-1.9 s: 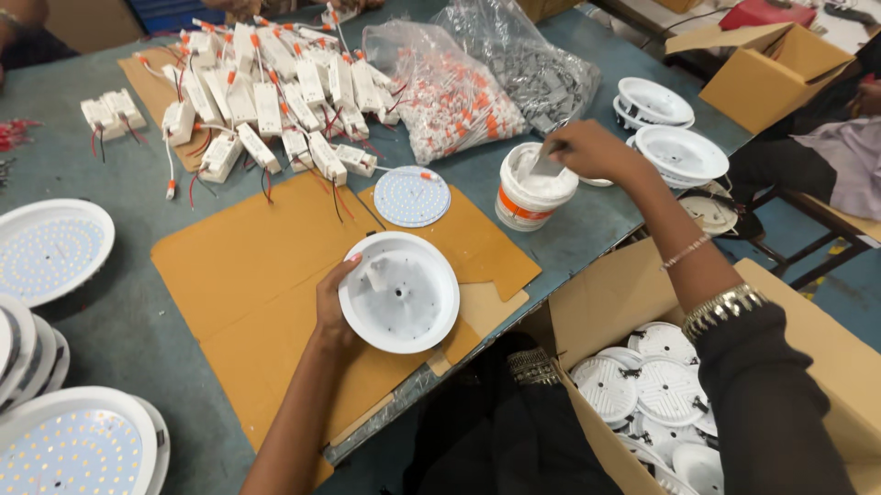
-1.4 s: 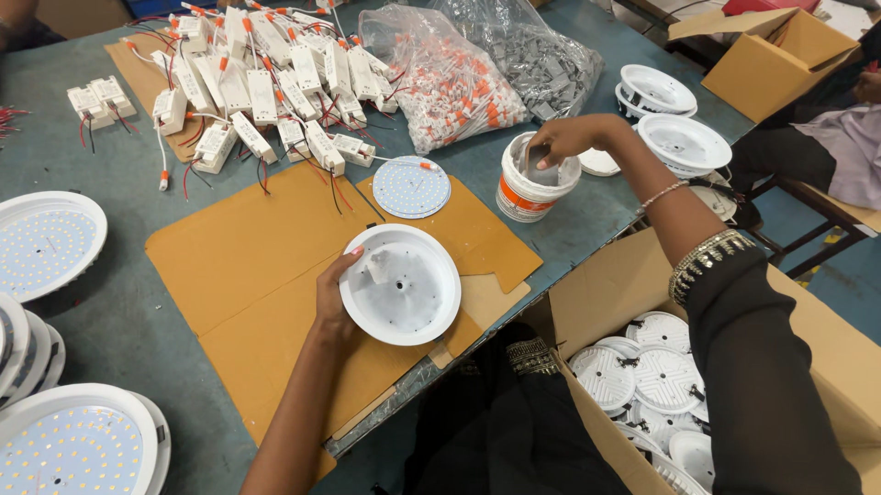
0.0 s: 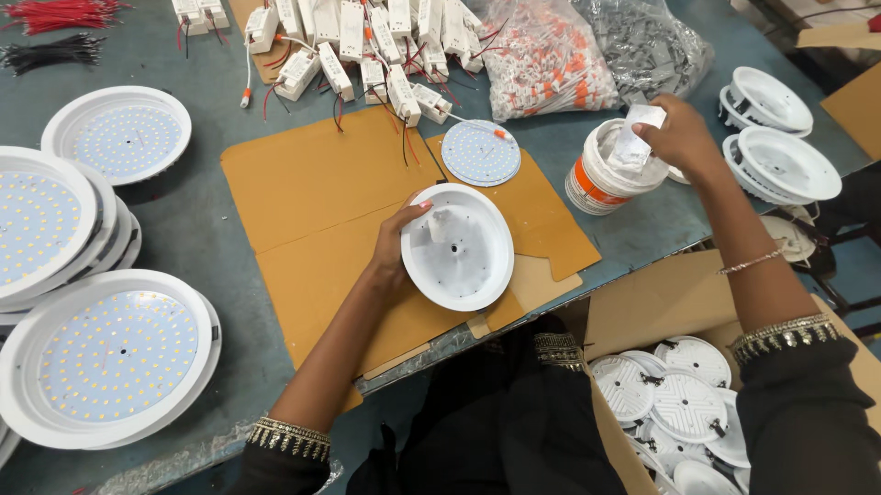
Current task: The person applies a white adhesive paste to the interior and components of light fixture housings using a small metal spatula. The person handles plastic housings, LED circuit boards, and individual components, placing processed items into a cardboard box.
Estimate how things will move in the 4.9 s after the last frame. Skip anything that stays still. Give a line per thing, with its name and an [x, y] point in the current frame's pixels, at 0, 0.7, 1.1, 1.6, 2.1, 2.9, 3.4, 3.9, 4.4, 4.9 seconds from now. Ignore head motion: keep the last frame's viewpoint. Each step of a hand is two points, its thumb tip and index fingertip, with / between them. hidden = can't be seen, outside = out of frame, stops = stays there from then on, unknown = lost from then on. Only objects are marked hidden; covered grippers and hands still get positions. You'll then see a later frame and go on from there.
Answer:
white round light housing: [457, 247] [457, 247] [455, 246] [456, 244] [454, 243] [468, 244] [470, 245] [476, 241] stops
small metal spatula: [639, 135] [636, 133] [636, 128] [641, 138] [464, 230] [504, 229] [482, 211] [474, 266] [500, 267] [490, 272]
left hand: [425, 205]/[443, 193] [425, 203]/[443, 190] [424, 201]/[442, 189] [422, 200]/[440, 185] [404, 189]/[439, 189] [440, 210]/[457, 178] [452, 215]/[464, 176] [449, 205]/[466, 172] [445, 204]/[469, 172] [455, 220]/[466, 179]
right hand: [627, 132]/[640, 112] [629, 124]/[635, 118] [636, 117]/[656, 112] [646, 138]/[643, 125] [474, 248]/[464, 217] [510, 221]/[516, 237] [476, 217]/[479, 202] [483, 272]/[454, 249] [527, 277]/[498, 269] [502, 288]/[493, 265]

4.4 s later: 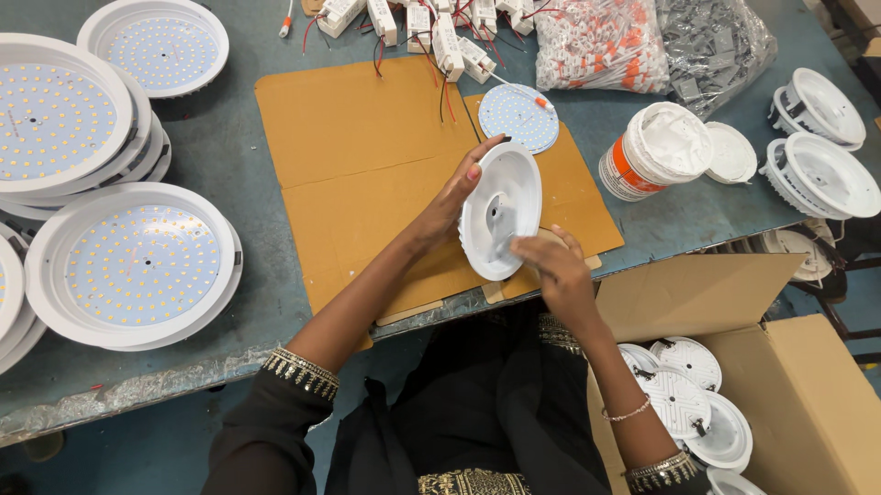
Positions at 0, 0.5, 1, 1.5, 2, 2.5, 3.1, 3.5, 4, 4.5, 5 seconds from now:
white round light housing: [500, 210] [498, 215] [472, 213] [474, 217] [491, 220] [493, 220] [497, 217] [496, 217] [502, 218] [499, 213] [495, 210]
small metal spatula: [516, 241] [505, 244] [479, 228] [511, 205] [525, 204] [513, 248] [517, 242] [507, 247] [519, 257] [553, 192] [487, 219]
left hand: [474, 168]/[501, 140] [481, 186]/[496, 147] [446, 181]/[466, 145] [448, 182]/[467, 149] [468, 185]/[485, 154] [469, 184]/[486, 154] [471, 182]/[483, 152] [473, 180]/[484, 149] [483, 191]/[492, 147] [473, 174]/[491, 144] [465, 167]/[482, 144]
right hand: [542, 255]/[514, 243] [515, 262]/[510, 238] [473, 237]/[473, 226] [513, 216]/[508, 200] [527, 215]/[524, 197] [516, 252]/[508, 232] [519, 244]/[506, 223] [514, 258]/[500, 236] [510, 258]/[515, 240] [544, 196]/[545, 189] [491, 236]/[489, 207]

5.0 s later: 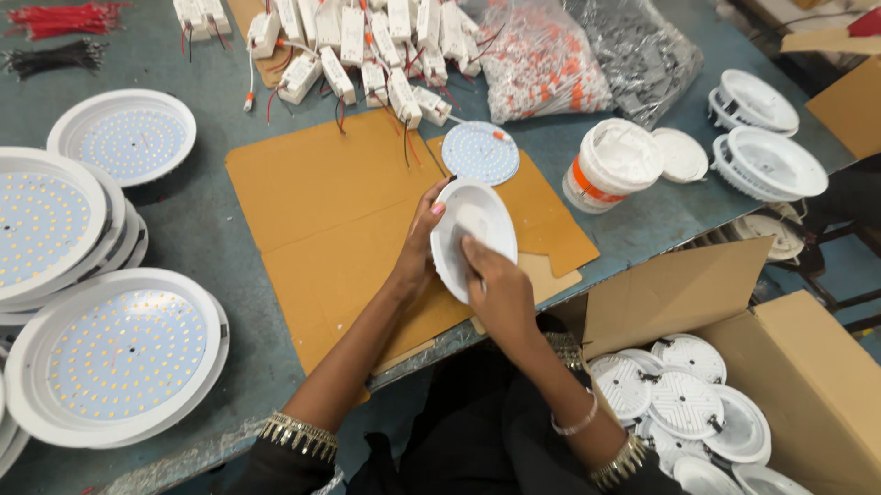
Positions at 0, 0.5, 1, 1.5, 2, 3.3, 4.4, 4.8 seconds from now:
small metal spatula: [468, 250] [492, 208] [499, 222] [464, 288] [496, 225] [499, 277] [474, 229] [498, 231]
left hand: [438, 204]/[451, 180] [443, 208]/[457, 182] [438, 204]/[458, 184] [426, 199]/[447, 184] [425, 201]/[442, 186] [419, 198]/[436, 183] [413, 197]/[429, 184] [385, 191]/[393, 195]
right hand: [474, 266]/[467, 239] [483, 213]/[487, 216] [490, 225]/[490, 215] [480, 299]/[459, 280] [501, 232]/[492, 212] [525, 276]/[494, 265] [491, 244]/[472, 222] [501, 236]/[493, 226]

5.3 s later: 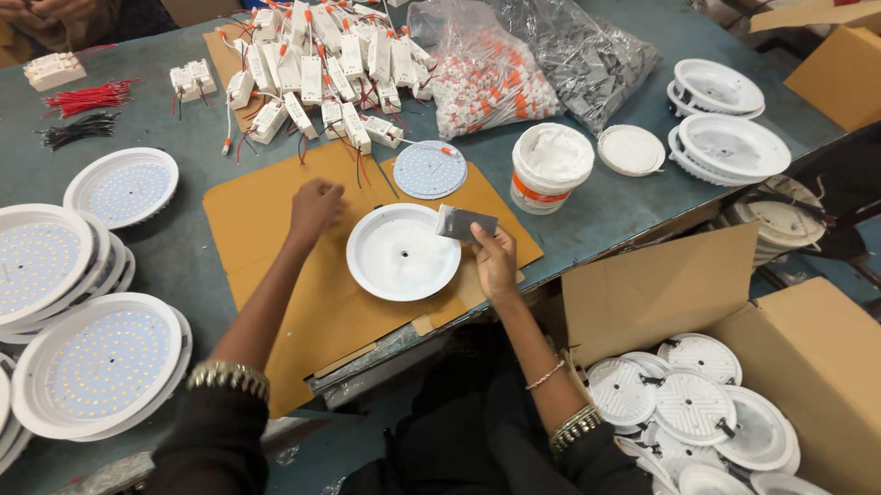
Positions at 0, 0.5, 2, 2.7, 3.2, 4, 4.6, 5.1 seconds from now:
small metal spatula: [467, 224] [477, 221] [566, 135] [578, 126] [573, 130] [442, 292] [425, 335] [431, 304]
round LED circuit board: [429, 169] [432, 168] [244, 365] [250, 370] [262, 376] [408, 303] [409, 310] [423, 313]
left hand: [350, 179]/[346, 188] [479, 186]/[438, 115] [187, 407]/[264, 303] [196, 410]/[270, 307] [212, 405]/[285, 306] [374, 302]/[432, 257] [368, 309]/[432, 269] [394, 301]/[434, 288]
right hand: [478, 227]/[473, 224] [489, 222]/[485, 218] [561, 143]/[564, 118] [568, 127]/[583, 106] [578, 119]/[583, 115] [451, 304]/[439, 271] [467, 349]/[430, 330] [448, 309]/[422, 290]

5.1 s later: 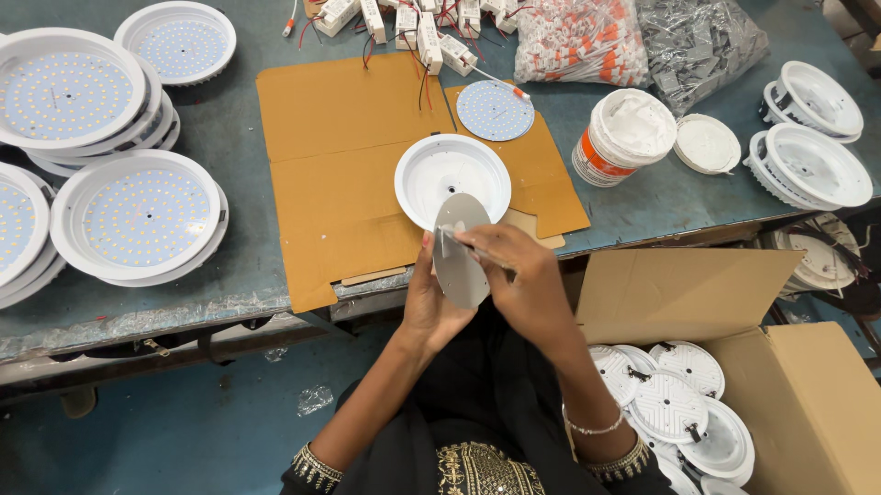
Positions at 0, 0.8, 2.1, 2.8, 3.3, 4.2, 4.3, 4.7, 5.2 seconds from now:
small metal spatula: [465, 245] [512, 244] [503, 284] [512, 269] [528, 289] [556, 168] stops
round LED circuit board: [463, 250] [475, 260] [467, 247] [473, 236] [485, 236] [454, 184] [453, 184] [442, 193] [447, 195]
left hand: [423, 235]/[464, 232] [460, 263]/[477, 224] [419, 221]/[480, 214] [464, 275]/[463, 185] [501, 303]/[471, 188] [480, 212]/[461, 149] [480, 212]/[460, 155] [435, 201]/[412, 158] [421, 203]/[398, 178]
right hand: [480, 254]/[461, 229] [496, 244]/[503, 230] [515, 286]/[501, 264] [497, 269]/[502, 261] [510, 291]/[509, 278] [556, 171]/[553, 165] stops

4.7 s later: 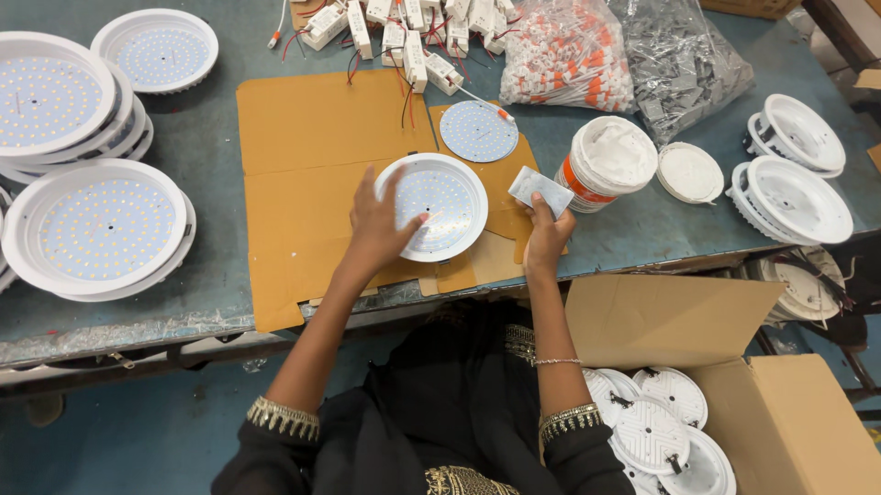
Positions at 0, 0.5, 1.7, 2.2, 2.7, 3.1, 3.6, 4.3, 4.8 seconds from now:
white round light housing: [429, 208] [432, 208] [428, 268] stops
small metal spatula: [540, 191] [541, 193] [481, 221] [479, 231] [467, 236] [482, 223] [484, 233] [475, 227] [520, 206]
round LED circuit board: [428, 209] [433, 211] [438, 273] [439, 273] [436, 269] stops
left hand: [420, 216]/[399, 172] [406, 218]/[385, 192] [407, 248]/[406, 233] [407, 248]/[406, 233] [406, 244]/[404, 226] stops
right hand: [538, 194]/[535, 187] [540, 194]/[536, 189] [481, 229]/[483, 196] [482, 235]/[488, 227] [475, 235]/[474, 222] [485, 229]/[487, 211] [488, 236]/[495, 230] [480, 230]/[491, 218] [517, 210]/[531, 185]

